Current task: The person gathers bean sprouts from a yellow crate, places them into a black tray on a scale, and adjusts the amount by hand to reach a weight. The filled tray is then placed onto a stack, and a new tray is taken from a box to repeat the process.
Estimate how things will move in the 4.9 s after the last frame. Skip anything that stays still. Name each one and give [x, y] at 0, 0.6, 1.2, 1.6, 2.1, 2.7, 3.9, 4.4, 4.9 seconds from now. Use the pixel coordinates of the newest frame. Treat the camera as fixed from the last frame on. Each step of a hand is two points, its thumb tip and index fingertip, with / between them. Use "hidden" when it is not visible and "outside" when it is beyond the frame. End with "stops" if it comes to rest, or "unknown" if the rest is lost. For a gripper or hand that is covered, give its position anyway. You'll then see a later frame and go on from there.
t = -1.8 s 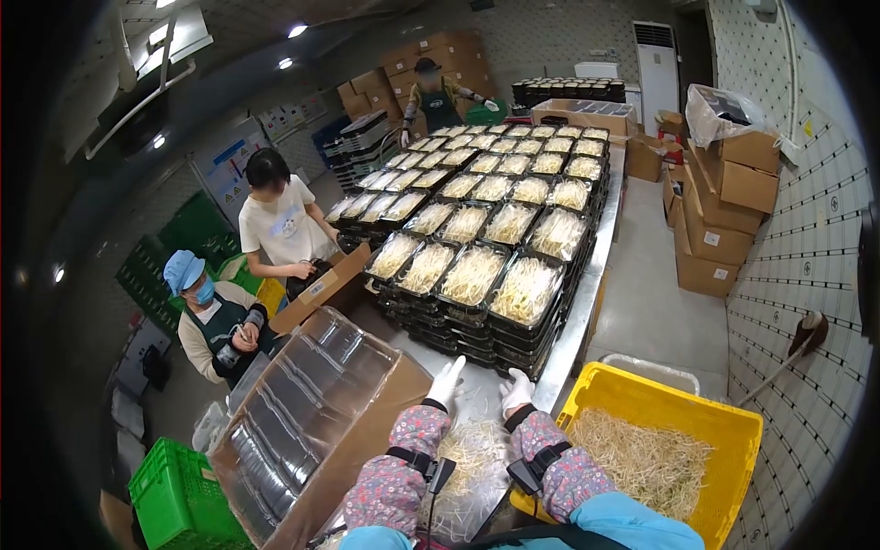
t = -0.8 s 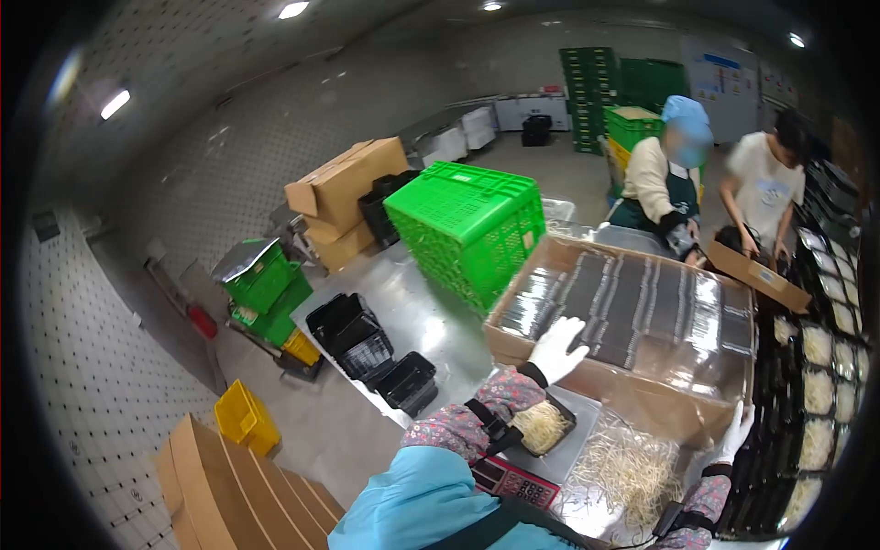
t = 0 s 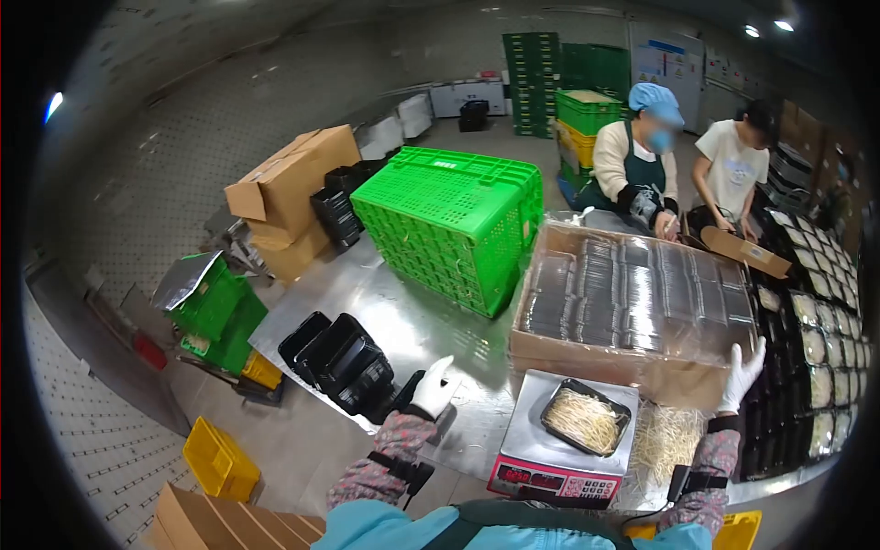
black tray packed with bean sprouts: [586, 418] [586, 418] [586, 418] [586, 418] [586, 418] [586, 418] [683, 429] [730, 424] [732, 422]
left hand: [459, 378]/[449, 359] [422, 419]/[416, 411] [432, 417]/[424, 396] [432, 417]/[430, 400] [500, 423]/[496, 409] [529, 423]/[520, 412] [603, 419]/[604, 403] [597, 424]/[601, 415] [560, 424]/[564, 412]
right hand: [739, 347]/[762, 339] [712, 420]/[730, 401] [649, 412]/[662, 402] [712, 468]/[724, 478] [737, 435]/[748, 435] [727, 414]/[735, 407] [706, 427]/[702, 426] [736, 435]/[736, 440] [684, 437]/[690, 431]

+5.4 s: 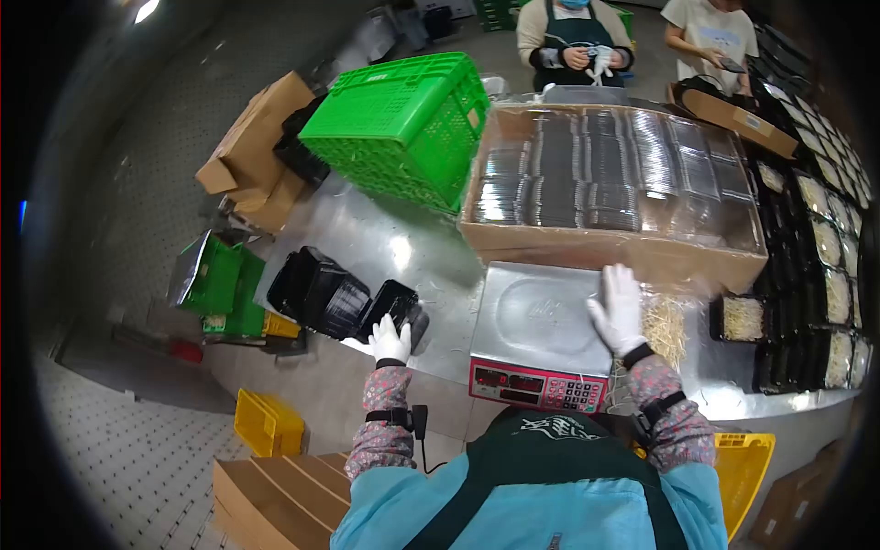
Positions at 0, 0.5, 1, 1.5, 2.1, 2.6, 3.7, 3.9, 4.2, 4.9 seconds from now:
black plastic tray: [390, 309] [378, 313] hidden hidden [697, 354] stops

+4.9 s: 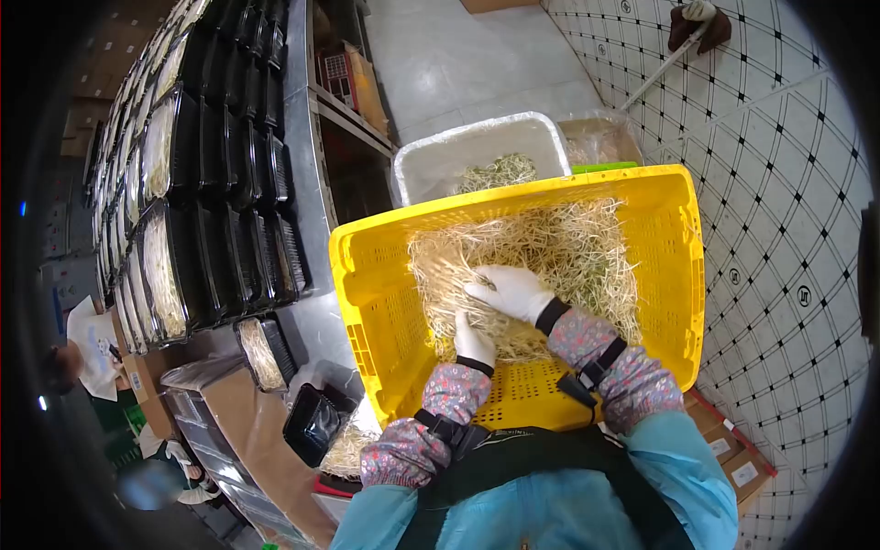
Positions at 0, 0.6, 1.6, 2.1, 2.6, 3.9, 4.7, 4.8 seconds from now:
black plastic tray: [316, 423] [316, 423] [316, 423] [316, 423] [316, 423] [316, 423] [299, 445] [285, 486]
handful of bean sprouts: hidden hidden hidden hidden [528, 240] [487, 320] [428, 366] [388, 421]
left hand: [481, 313]/[470, 303] [499, 338]/[469, 292] [490, 343]/[499, 308] [506, 297]/[494, 252] [506, 316]/[511, 274] [304, 466]/[302, 467] [285, 473]/[278, 474] [280, 506]/[265, 510]
right hand: [472, 287]/[479, 272] [510, 327]/[508, 274] [536, 255]/[535, 246] [549, 272]/[536, 242] [553, 255]/[554, 239] [515, 326]/[489, 276] [482, 351]/[447, 302] [440, 392]/[404, 361]

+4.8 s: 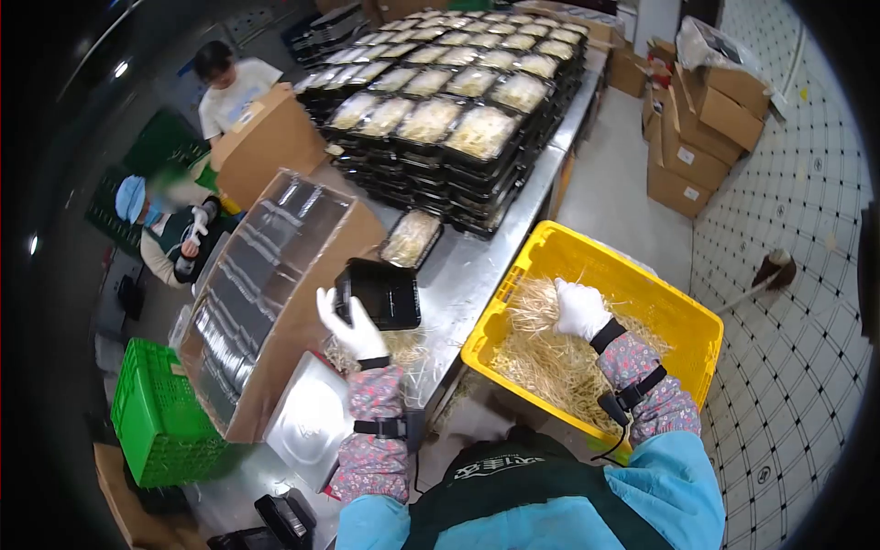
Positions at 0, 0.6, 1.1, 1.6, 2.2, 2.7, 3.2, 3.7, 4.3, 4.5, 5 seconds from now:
black plastic tray: [378, 294] [312, 402] [299, 408] stops
handful of bean sprouts: [539, 302] [299, 408] [301, 414] [305, 404] stops
left hand: [352, 300]/[328, 290] [292, 417]/[282, 404] [287, 426]/[270, 410] [293, 421]/[276, 409] [251, 449]/[238, 445] [308, 410]/[284, 394] [301, 432]/[260, 410] [293, 422]/[277, 410] [257, 455]/[241, 445] [253, 464]/[237, 455] [303, 442]/[259, 423]
right hand: [560, 324]/[562, 289] [300, 415]/[272, 399] [308, 421]/[271, 403] [303, 388]/[307, 383] [376, 338]/[364, 314] [317, 394]/[318, 390] [334, 349]/[335, 331] [284, 412]/[290, 398] [323, 314]/[334, 314] [328, 312]/[336, 313] [282, 374]/[270, 352]

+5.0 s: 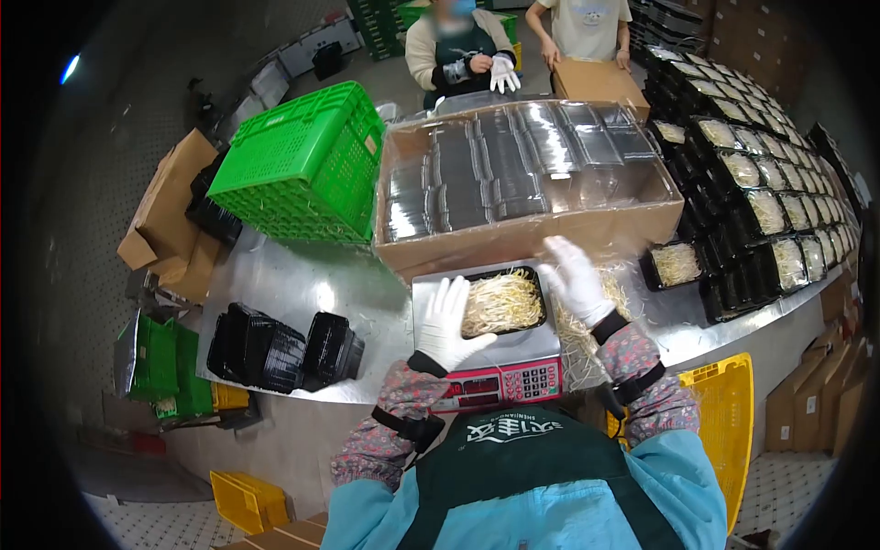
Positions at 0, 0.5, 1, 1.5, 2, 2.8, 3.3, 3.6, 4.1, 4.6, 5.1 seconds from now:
black plastic tray: [498, 302] [498, 302] [498, 302] [498, 302] [498, 302] [498, 302] [498, 302] [498, 302] [455, 285] [476, 309] [489, 311]
handful of bean sprouts: [500, 302] [500, 302] [500, 302] [500, 302] [500, 302] [500, 302] [500, 302] [500, 302] [466, 285] [488, 310] [489, 311]
left hand: [490, 339]/[465, 284] [501, 301]/[497, 278] [517, 317]/[503, 277] [514, 317]/[501, 275] [501, 294]/[492, 268] [453, 269]/[445, 246] [424, 316]/[396, 289] [512, 318]/[487, 267] [469, 302]/[446, 267] [490, 329]/[468, 289] [460, 337]/[433, 306]
right hand: [543, 270]/[550, 242] [488, 298]/[505, 270] [517, 304]/[518, 298] [511, 301]/[513, 296] [587, 280]/[590, 279] [564, 285]/[563, 282] [587, 268]/[585, 253] [496, 284]/[495, 266] [479, 374]/[469, 349] [585, 257]/[592, 232] [568, 175]/[565, 166]

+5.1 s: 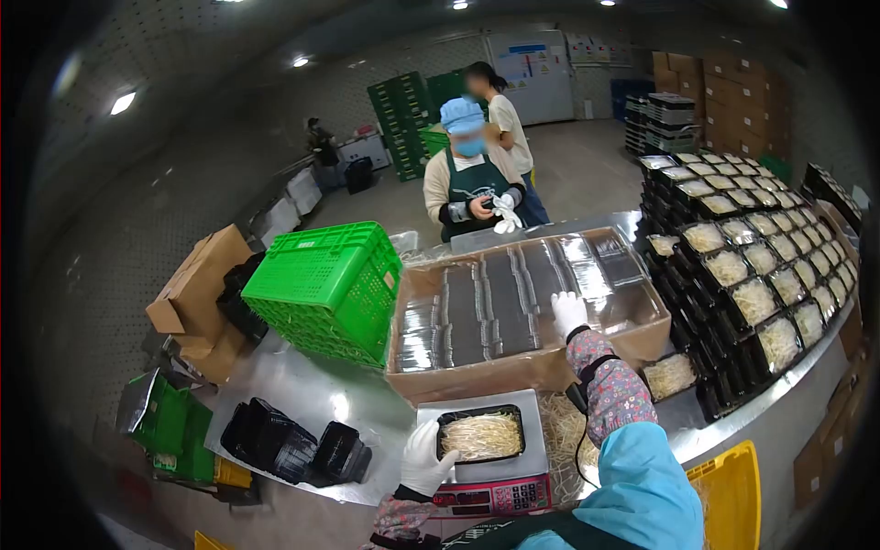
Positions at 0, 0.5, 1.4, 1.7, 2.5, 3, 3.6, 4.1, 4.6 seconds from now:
black plastic tray: [480, 434] [480, 434] [483, 436] [485, 436] [509, 446] [680, 370] stops
black plastic tray: [337, 451] [337, 451] [337, 451] [337, 451] [337, 451] [337, 451] [337, 451] [346, 452] [353, 442]
clear plastic lid: [583, 271] [577, 272] [482, 434] [484, 435] [511, 445] [682, 368] stops
handful of bean sprouts: [480, 434] [480, 434] [482, 436] [484, 437] [511, 446] [681, 369] [674, 366] stops
left hand: [453, 456]/[431, 429] [440, 451]/[426, 430] [447, 417]/[444, 414] [448, 419]/[448, 415] [469, 454]/[460, 449] [487, 430]/[493, 423] [338, 460]/[323, 451] [354, 476]/[349, 472] [365, 472]/[362, 466]
right hand: [564, 313]/[561, 305] [578, 293]/[575, 286] [510, 411]/[515, 405] [511, 408]/[513, 409] [549, 446]/[562, 432] [686, 381]/[690, 385] [645, 398]/[641, 401] [593, 400]/[588, 403] [435, 493]/[425, 463]

